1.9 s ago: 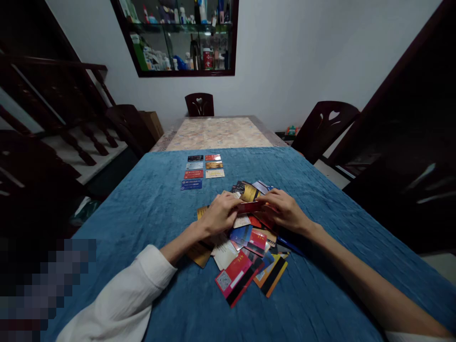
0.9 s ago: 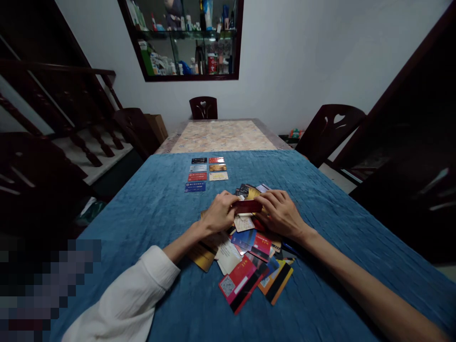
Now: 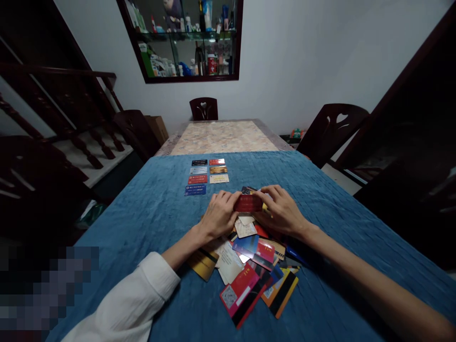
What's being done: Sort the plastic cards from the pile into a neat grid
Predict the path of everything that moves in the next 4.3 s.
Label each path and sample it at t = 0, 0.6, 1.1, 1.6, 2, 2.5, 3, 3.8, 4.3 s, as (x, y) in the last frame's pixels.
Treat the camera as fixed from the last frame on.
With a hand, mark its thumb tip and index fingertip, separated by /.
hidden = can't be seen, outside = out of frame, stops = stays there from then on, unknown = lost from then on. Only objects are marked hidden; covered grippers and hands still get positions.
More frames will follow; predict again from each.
red plastic card: (248, 203) (236, 185) (223, 168) (219, 161) stops
left hand: (236, 212)/(243, 195) (226, 195)/(231, 180) (213, 175)/(218, 167) (211, 166)/(213, 163) (211, 165)/(214, 163) (211, 165)/(213, 166) (209, 165)/(213, 164) (229, 186)/(237, 181) (257, 197)/(263, 194)
right hand: (256, 208)/(251, 194) (247, 192)/(238, 178) (232, 174)/(226, 164) (227, 165)/(222, 160) (225, 164)/(222, 161) (224, 164)/(222, 164) (225, 164)/(221, 162) (247, 175)/(240, 173) (272, 190)/(269, 189)

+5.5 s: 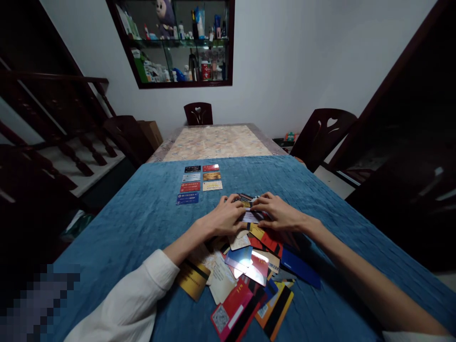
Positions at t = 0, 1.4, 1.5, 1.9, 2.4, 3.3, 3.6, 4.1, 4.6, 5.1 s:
purple-grey plastic card: (250, 217) (250, 211) (250, 211) (252, 208) (258, 205) (245, 204) (244, 203) (244, 202) (242, 199) (225, 188)
left hand: (248, 226)/(249, 217) (233, 212)/(247, 210) (233, 213)/(247, 210) (233, 214)/(243, 212) (239, 209)/(247, 205) (231, 207)/(233, 209) (230, 205)/(230, 207) (231, 206)/(238, 194) (232, 207)/(238, 189) (216, 197)/(219, 183)
right hand: (257, 225)/(247, 212) (266, 214)/(256, 213) (267, 214)/(256, 213) (263, 207)/(260, 207) (260, 200)/(253, 196) (252, 210)/(246, 200) (251, 210)/(246, 196) (253, 207)/(246, 196) (250, 204)/(244, 190) (236, 193)/(229, 180)

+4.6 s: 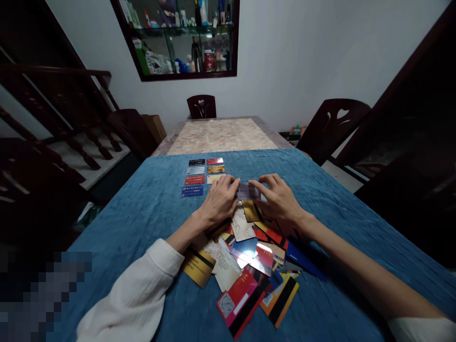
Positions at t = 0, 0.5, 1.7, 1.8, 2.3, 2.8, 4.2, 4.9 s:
purple-grey plastic card: (247, 191) (229, 180) (195, 168) (195, 168) (195, 169) (195, 169) (191, 173) (191, 173)
left hand: (237, 199)/(243, 181) (221, 190)/(223, 175) (189, 175)/(192, 170) (189, 175)/(192, 171) (188, 176)/(191, 174) (188, 175)/(191, 175) (213, 225)/(210, 217) (216, 235)/(209, 231)
right hand: (255, 196)/(249, 182) (240, 186)/(233, 173) (205, 173)/(203, 171) (205, 173)/(203, 171) (205, 173)/(203, 172) (204, 173)/(202, 172) (223, 218)/(216, 209) (224, 230)/(217, 221)

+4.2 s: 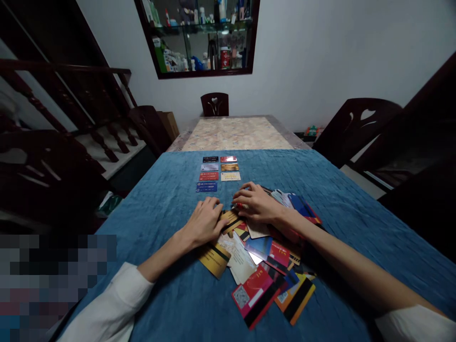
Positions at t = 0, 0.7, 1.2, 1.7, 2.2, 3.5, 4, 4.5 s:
gold card with black stripe: (229, 220) (229, 221) (229, 214) (224, 207) (224, 206) (229, 197) (232, 193) (231, 174)
left hand: (228, 220)/(224, 212) (230, 229)/(223, 225) (223, 217)/(223, 225) (213, 206)/(221, 206) (213, 205)/(220, 204) (219, 207)/(223, 186) (221, 202)/(227, 183) (224, 185)/(227, 172)
right hand: (238, 214)/(231, 205) (239, 226)/(231, 216) (238, 211)/(232, 213) (239, 205)/(229, 198) (238, 206)/(230, 199) (241, 201)/(235, 190) (244, 200)/(237, 185) (241, 184)/(235, 171)

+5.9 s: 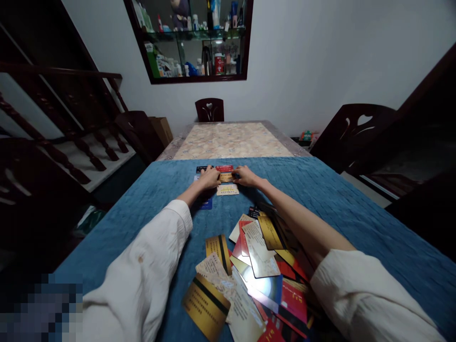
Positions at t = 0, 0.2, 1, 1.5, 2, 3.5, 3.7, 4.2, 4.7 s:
gold card with black stripe: (271, 232) (271, 232) (271, 232) (271, 232) (271, 232) (253, 226) (253, 223) (248, 217) (248, 214)
left hand: (219, 183)/(220, 181) (219, 183)/(220, 182) (218, 183)/(221, 182) (233, 199)/(237, 194) (278, 250)/(274, 236) (249, 240)/(251, 238) (246, 235)/(255, 230) (235, 223)/(245, 223) (234, 218)/(243, 217)
right hand: (233, 181)/(232, 178) (233, 181)/(231, 178) (235, 180)/(233, 175) (252, 190)/(244, 187) (282, 220)/(260, 217) (265, 233)/(258, 227) (265, 226)/(257, 225) (266, 215)/(255, 213) (264, 214)/(253, 210)

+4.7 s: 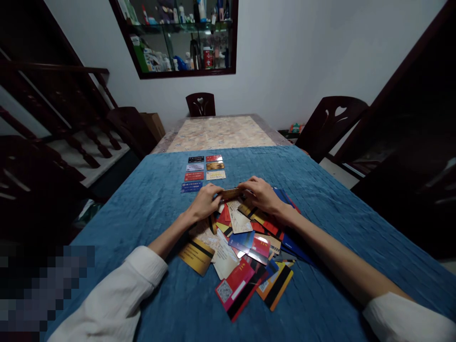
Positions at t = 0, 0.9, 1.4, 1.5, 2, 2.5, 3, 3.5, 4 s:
gold card with black stripe: (232, 194) (233, 189) (231, 188) (230, 188) (227, 186) (219, 172) (215, 164) stops
left hand: (219, 196)/(226, 195) (219, 189)/(224, 188) (220, 196)/(225, 180) (219, 196)/(224, 180) (216, 194)/(221, 179) (209, 180)/(212, 170) (206, 170)/(208, 164) (207, 171)/(209, 168) (208, 171)/(209, 170)
right hand: (244, 191)/(236, 189) (242, 192)/(237, 183) (241, 192)/(237, 181) (241, 193)/(236, 180) (238, 191)/(230, 179) (228, 178)/(222, 167) (224, 168)/(219, 162) (222, 168)/(220, 164) (223, 169)/(221, 167)

